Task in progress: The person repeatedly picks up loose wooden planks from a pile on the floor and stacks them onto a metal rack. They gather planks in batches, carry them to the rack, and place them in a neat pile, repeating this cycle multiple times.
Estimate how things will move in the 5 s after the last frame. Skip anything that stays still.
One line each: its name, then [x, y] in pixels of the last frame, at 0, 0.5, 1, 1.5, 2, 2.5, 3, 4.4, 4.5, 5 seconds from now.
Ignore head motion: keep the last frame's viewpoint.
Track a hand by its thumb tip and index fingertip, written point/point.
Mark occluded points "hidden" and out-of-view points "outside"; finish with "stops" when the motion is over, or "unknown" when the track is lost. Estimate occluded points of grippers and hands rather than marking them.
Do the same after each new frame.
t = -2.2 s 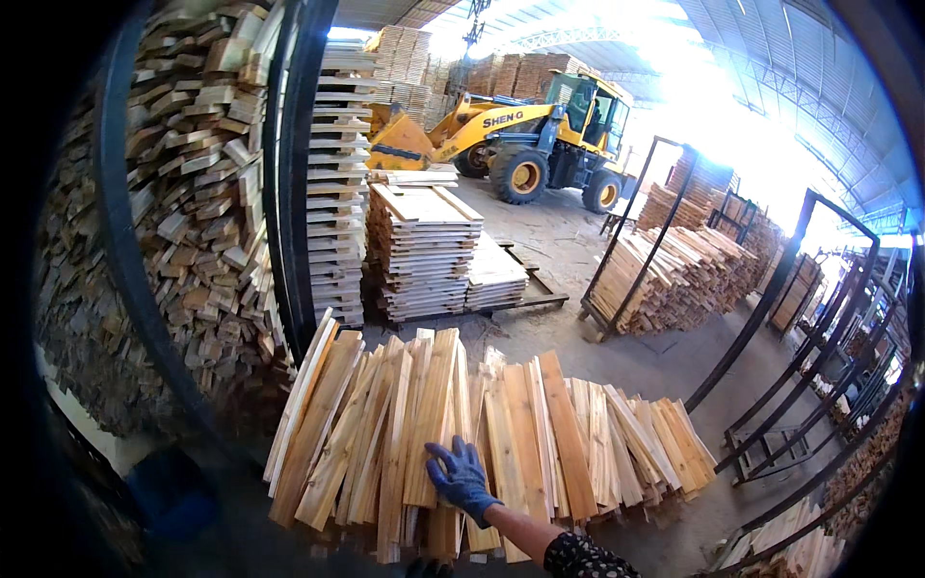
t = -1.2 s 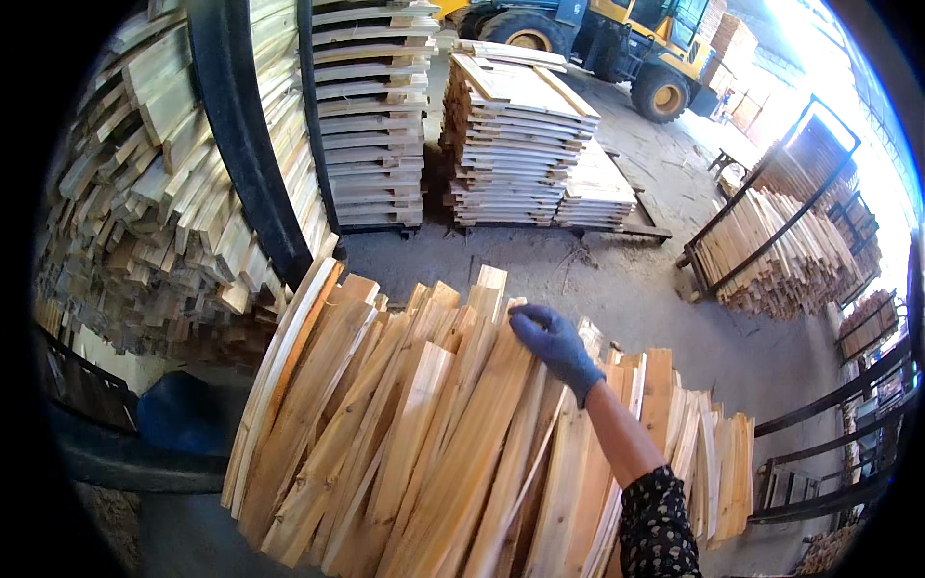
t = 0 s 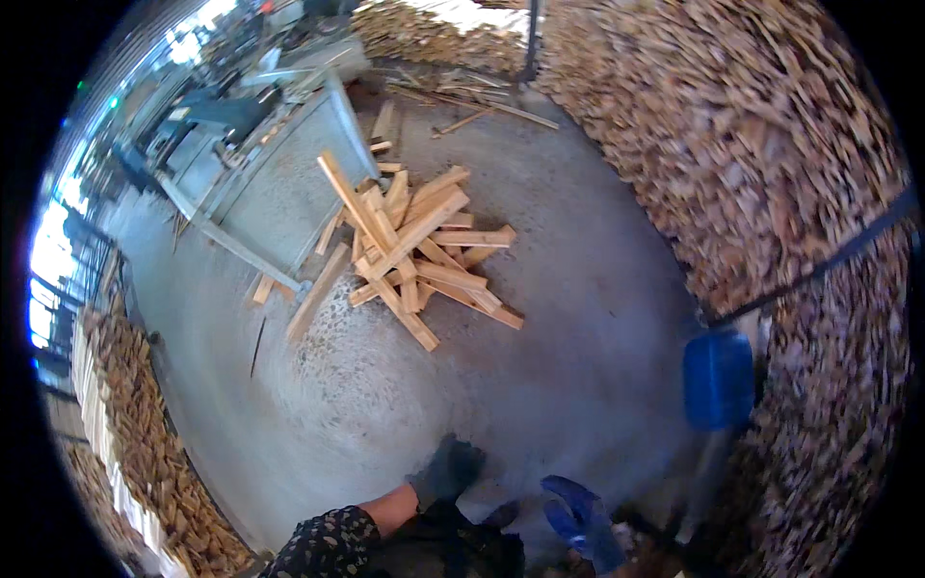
bundle of wooden planks: [412, 246] [412, 246] [412, 246] [412, 246] [426, 253] [423, 254] [412, 257] [439, 273] [445, 292] [444, 262]
left hand: [473, 475]/[483, 463] [418, 370]/[441, 377] [398, 289]/[407, 292] [392, 251]/[360, 252] [398, 264]/[389, 266] [423, 262]/[401, 258] [376, 252]/[356, 255] [437, 266]/[437, 274] [439, 274]/[442, 281] [427, 275]/[412, 276]
right hand: [551, 504]/[549, 485] [549, 342]/[542, 336] [497, 245]/[491, 244] [470, 202]/[469, 200] [442, 194]/[442, 193] [445, 204]/[447, 215] [429, 206]/[430, 204] [526, 250]/[531, 250] [534, 272]/[541, 274] [539, 258]/[544, 257]

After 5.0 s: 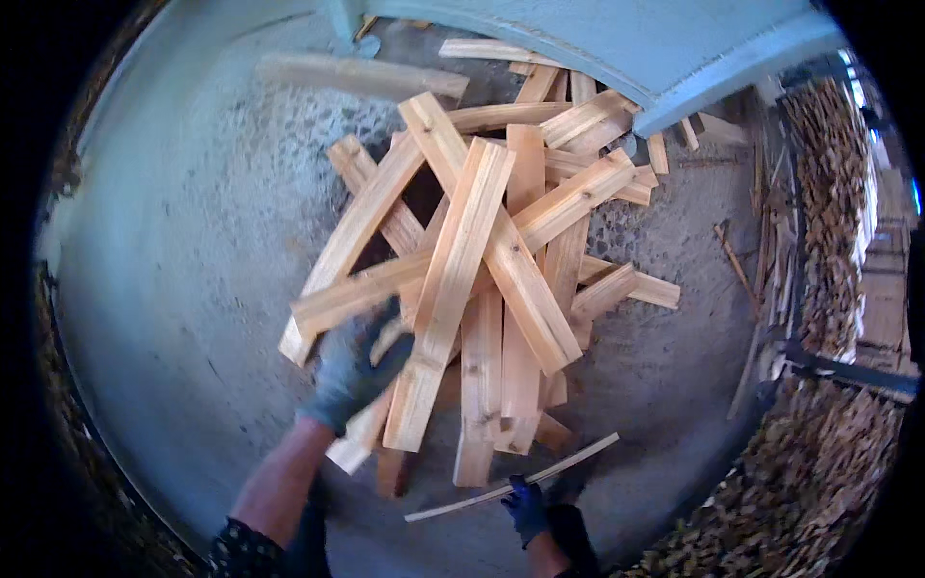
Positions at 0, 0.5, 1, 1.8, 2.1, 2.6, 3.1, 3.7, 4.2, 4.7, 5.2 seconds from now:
bundle of wooden planks: [484, 296] [520, 316] [505, 323] [525, 406] [523, 476] [450, 570] hidden hidden hidden hidden hidden
left hand: [404, 344]/[392, 302] [434, 336]/[401, 316] [424, 389]/[404, 361] [508, 530]/[472, 466] outside unknown
right hand: [514, 478]/[519, 474] [589, 345]/[594, 325] [543, 373]/[525, 371] [594, 430]/[583, 410] [630, 549]/[614, 520] outside unknown

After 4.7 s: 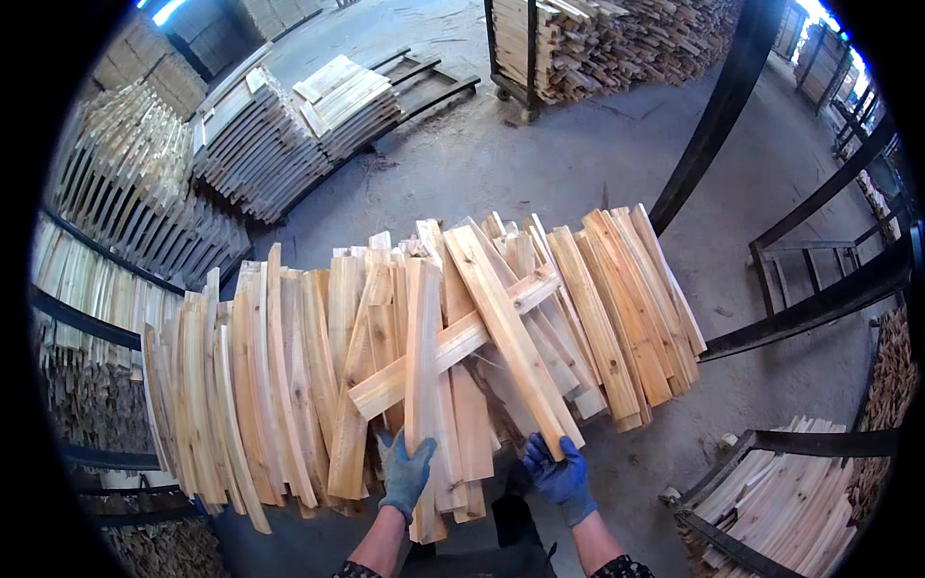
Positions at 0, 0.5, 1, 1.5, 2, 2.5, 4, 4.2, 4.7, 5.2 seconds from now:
bundle of wooden planks: [455, 354] [445, 365] [420, 375] [434, 361] [458, 369] [493, 343] [453, 384] [444, 378] [457, 373] [453, 365]
left hand: [430, 443]/[417, 432] [396, 441]/[390, 423] [389, 495]/[380, 480] [415, 434]/[412, 419] [425, 415]/[420, 404] [526, 382]/[522, 377] [387, 508]/[432, 501] [393, 491]/[437, 482] [376, 498]/[391, 488] [452, 469]/[446, 465]
right hand: [565, 437]/[538, 433] [634, 395]/[651, 383] [489, 341]/[469, 305] [584, 317]/[604, 288] [638, 418]/[668, 397] [659, 386]/[689, 353] [504, 496]/[483, 494] [510, 475]/[481, 466] [540, 463]/[512, 458] [545, 436]/[508, 447]

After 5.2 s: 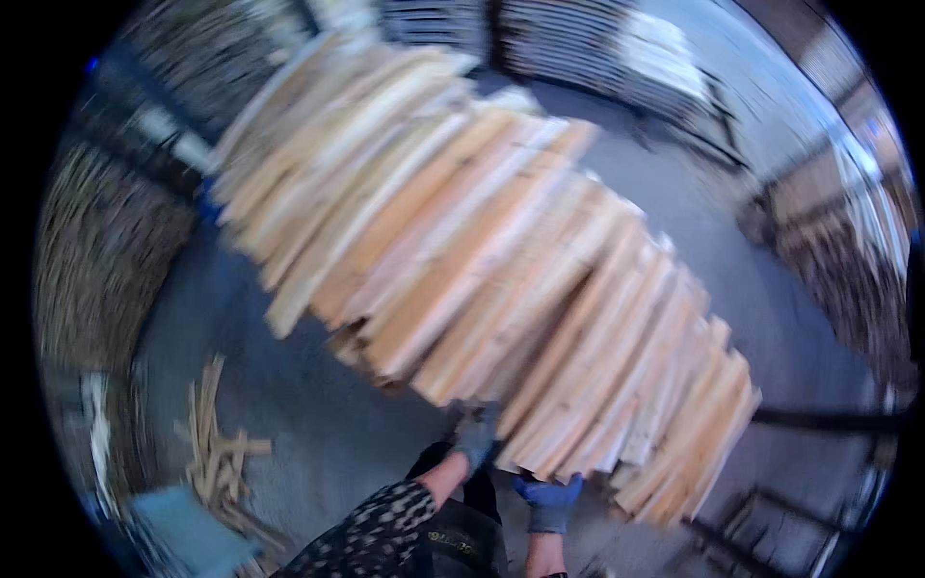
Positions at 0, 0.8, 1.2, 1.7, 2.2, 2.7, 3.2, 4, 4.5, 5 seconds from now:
bundle of wooden planks: hidden [226, 418] [226, 418] [226, 418] [226, 418] [226, 418] [224, 411] [245, 401] [217, 400] [222, 398]
left hand: [496, 420]/[492, 410] [314, 454]/[326, 450] [258, 448]/[270, 445] [232, 426]/[244, 427] [224, 440]/[232, 434] [231, 408]/[247, 416] [285, 434]/[286, 461] [237, 393]/[251, 402] [216, 400]/[212, 417] [222, 405]/[214, 427]
right hand: [588, 476]/[554, 453] [347, 407]/[354, 404] [232, 355]/[240, 354] [184, 340]/[192, 343] [183, 378]/[191, 382] [196, 361]/[199, 363] [221, 390]/[213, 400] [206, 400]/[199, 403] [206, 381]/[200, 387] [212, 381]/[203, 389]

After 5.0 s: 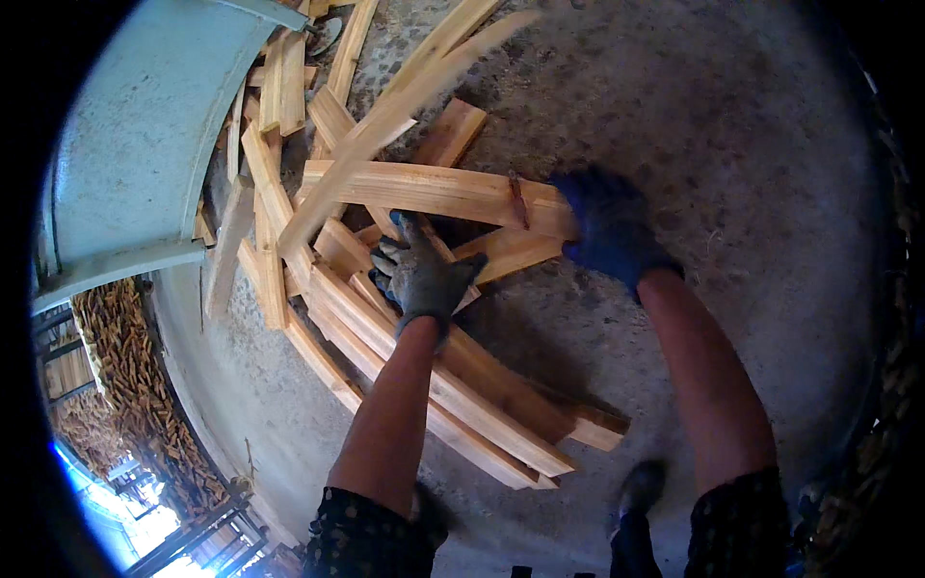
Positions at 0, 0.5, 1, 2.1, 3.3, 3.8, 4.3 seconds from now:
bundle of wooden planks: [448, 368] [428, 356] [449, 373] [446, 379] [414, 465] outside outside
left hand: [469, 259]/[393, 210] [545, 405]/[468, 359] [435, 382]/[413, 348] [430, 441]/[457, 432] [392, 500]/[426, 490] outside outside/[489, 561]
right hand: [573, 241]/[562, 176] [611, 344]/[598, 281] [570, 311]/[570, 279] [509, 444]/[530, 394] [414, 546]/[471, 483] outside outside

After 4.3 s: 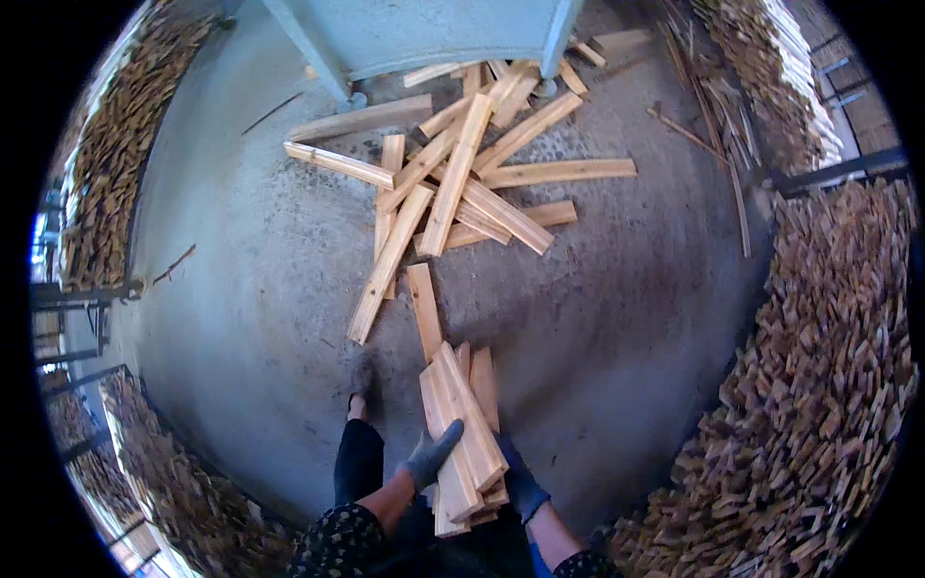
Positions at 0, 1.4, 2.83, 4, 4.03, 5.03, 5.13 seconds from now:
bundle of wooden planks: [462, 433] outside hidden hidden hidden hidden hidden
single wooden plank: [428, 321] hidden [406, 347] [454, 347] [466, 341] [520, 135] [538, 138]
left hand: [457, 425]/[439, 424] outside [356, 450]/[342, 424] [468, 440]/[464, 426] [484, 438]/[480, 423] [580, 174]/[574, 165] [596, 167]/[591, 161]

